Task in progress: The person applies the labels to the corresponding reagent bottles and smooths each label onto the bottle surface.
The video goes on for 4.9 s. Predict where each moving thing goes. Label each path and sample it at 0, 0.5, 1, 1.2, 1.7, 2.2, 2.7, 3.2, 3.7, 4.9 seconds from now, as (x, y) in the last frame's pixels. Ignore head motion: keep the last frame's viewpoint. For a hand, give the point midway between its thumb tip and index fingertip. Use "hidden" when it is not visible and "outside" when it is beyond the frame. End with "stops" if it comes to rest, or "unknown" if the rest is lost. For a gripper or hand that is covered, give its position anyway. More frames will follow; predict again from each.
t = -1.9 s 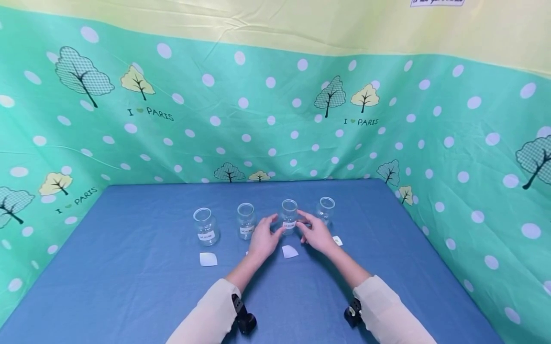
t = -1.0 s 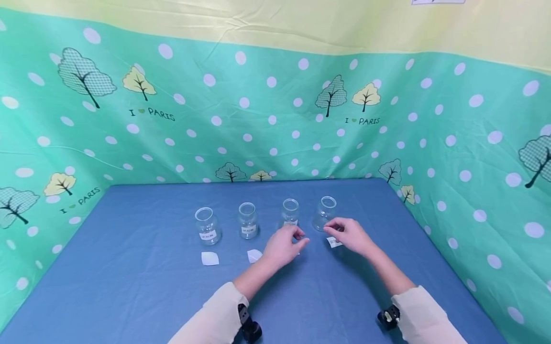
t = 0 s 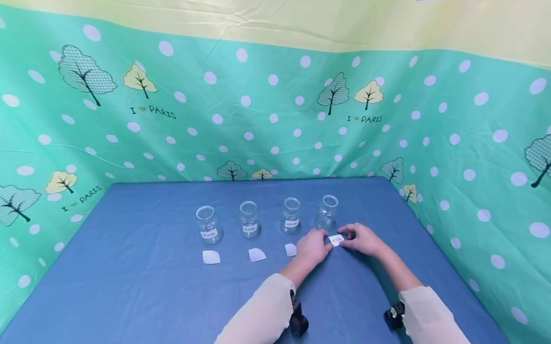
white handwritten sticker label: (336, 240) (336, 240) (336, 242) (336, 242) (335, 240) (332, 239) (324, 233) stops
right hand: (337, 239) (337, 241) (336, 242) (336, 242) (336, 238) (333, 236) (325, 237) (322, 239) stops

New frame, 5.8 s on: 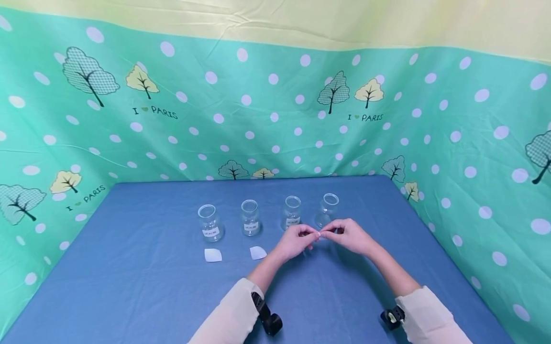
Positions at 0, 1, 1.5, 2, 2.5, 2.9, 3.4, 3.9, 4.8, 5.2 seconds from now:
white handwritten sticker label: (320, 234) (333, 218) (337, 214) (336, 214) (334, 216) (334, 218) (333, 220) (328, 221) (320, 221) (320, 219)
white label backing paper: hidden (326, 229) (329, 232) (330, 241) (329, 244) stops
left hand: (317, 237) (320, 238) (325, 240) (326, 249) (322, 253) (319, 254) (318, 244) (320, 228) (316, 223) (314, 221)
right hand: (318, 235) (338, 216) (343, 213) (341, 213) (339, 215) (339, 217) (338, 219) (332, 221) (321, 230) (320, 228)

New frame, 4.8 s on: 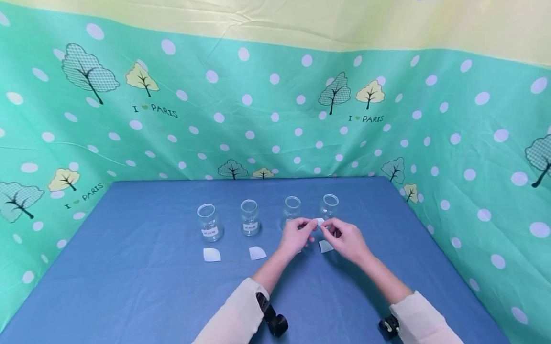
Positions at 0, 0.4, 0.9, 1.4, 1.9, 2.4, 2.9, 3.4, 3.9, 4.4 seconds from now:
white handwritten sticker label: (319, 222) (319, 219) (321, 218) (325, 221) (327, 223) (330, 224) (330, 223) stops
right hand: (320, 231) (320, 229) (327, 223) (331, 221) (333, 225) (335, 226) (334, 224) (335, 222) (334, 220) (335, 216)

